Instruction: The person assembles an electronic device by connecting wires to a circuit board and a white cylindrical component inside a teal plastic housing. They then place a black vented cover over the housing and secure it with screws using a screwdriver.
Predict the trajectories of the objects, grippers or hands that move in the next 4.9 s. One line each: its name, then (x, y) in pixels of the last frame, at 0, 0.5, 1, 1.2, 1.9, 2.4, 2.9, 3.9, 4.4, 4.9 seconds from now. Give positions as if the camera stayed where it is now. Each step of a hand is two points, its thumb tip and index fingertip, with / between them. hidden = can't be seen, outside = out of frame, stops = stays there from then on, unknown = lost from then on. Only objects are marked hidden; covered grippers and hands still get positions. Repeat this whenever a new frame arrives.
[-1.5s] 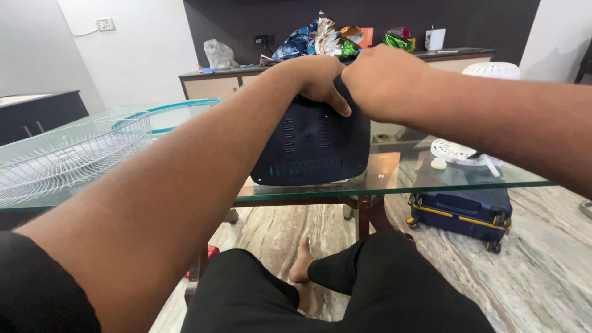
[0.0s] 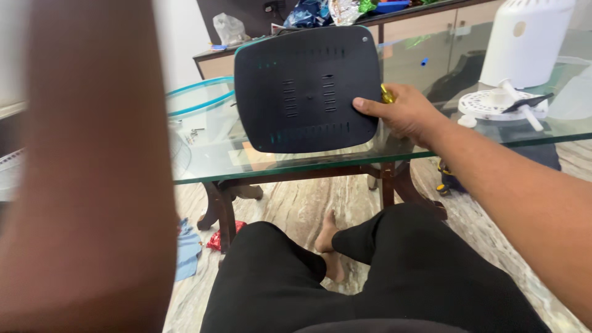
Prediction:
teal fan base with black vented cover: (307, 91) (319, 91) (318, 90) (320, 89) (325, 84) stops
yellow-handled screwdriver: (386, 95) (393, 93) (392, 92) (394, 90) (398, 86) (397, 92) stops
right hand: (357, 100)/(366, 107) (369, 95)/(376, 107) (368, 95)/(377, 108) (371, 94)/(376, 103) (376, 88)/(382, 94) (372, 89)/(379, 97) (367, 100)/(376, 93) (362, 97)/(376, 99) stops

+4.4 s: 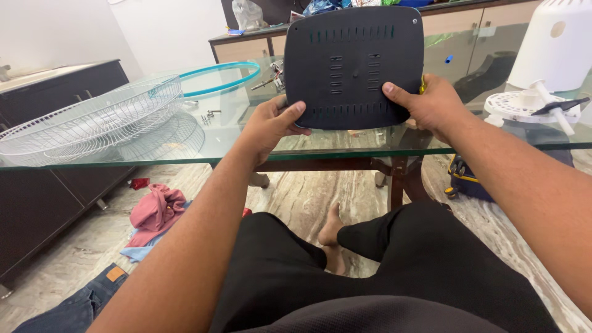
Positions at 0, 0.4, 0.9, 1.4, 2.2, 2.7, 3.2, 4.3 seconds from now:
yellow-handled screwdriver: (423, 85) (423, 85) hidden hidden (303, 21) stops
left hand: (302, 104)/(308, 102) (302, 112)/(303, 102) (302, 113)/(303, 104) (300, 110)/(303, 96) (275, 100)/(278, 102) (182, 112)/(184, 109) (201, 116)/(197, 113) (200, 117)/(198, 116)
right hand: (386, 86)/(403, 92) (386, 87)/(401, 90) (385, 80)/(414, 65) unknown

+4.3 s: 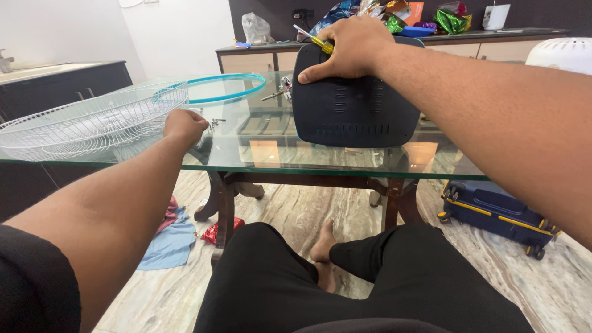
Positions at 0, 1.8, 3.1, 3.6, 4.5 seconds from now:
teal fan base with black vented cover: (357, 93) (363, 96) (366, 97) (369, 94) (381, 95)
yellow-handled screwdriver: (320, 43) hidden (341, 124) (333, 128) (342, 128)
small silver screw: hidden (311, 121) (323, 130) hidden hidden
left hand: (206, 125)/(204, 124) (302, 119)/(306, 118) (308, 122)/(304, 118) (312, 119)/(314, 108) (325, 120)/(329, 115)
right hand: (304, 86)/(324, 41) (352, 46)/(346, 54) (325, 131)/(329, 135) (323, 142)/(324, 141) (334, 138)/(337, 143)

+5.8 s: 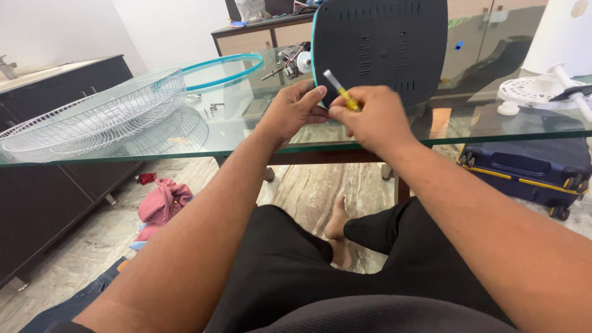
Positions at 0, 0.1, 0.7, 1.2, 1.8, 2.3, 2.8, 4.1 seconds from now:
yellow-handled screwdriver: (345, 95) (359, 88) (355, 91) (351, 91) (350, 94) (340, 100) (339, 102) (343, 94)
right hand: (332, 112)/(334, 111) (338, 107)/(345, 106) (337, 110)/(344, 107) (337, 109)/(341, 106) (334, 109)/(345, 107) (336, 107)/(344, 108) (332, 109)/(344, 101) (335, 102)/(350, 107)

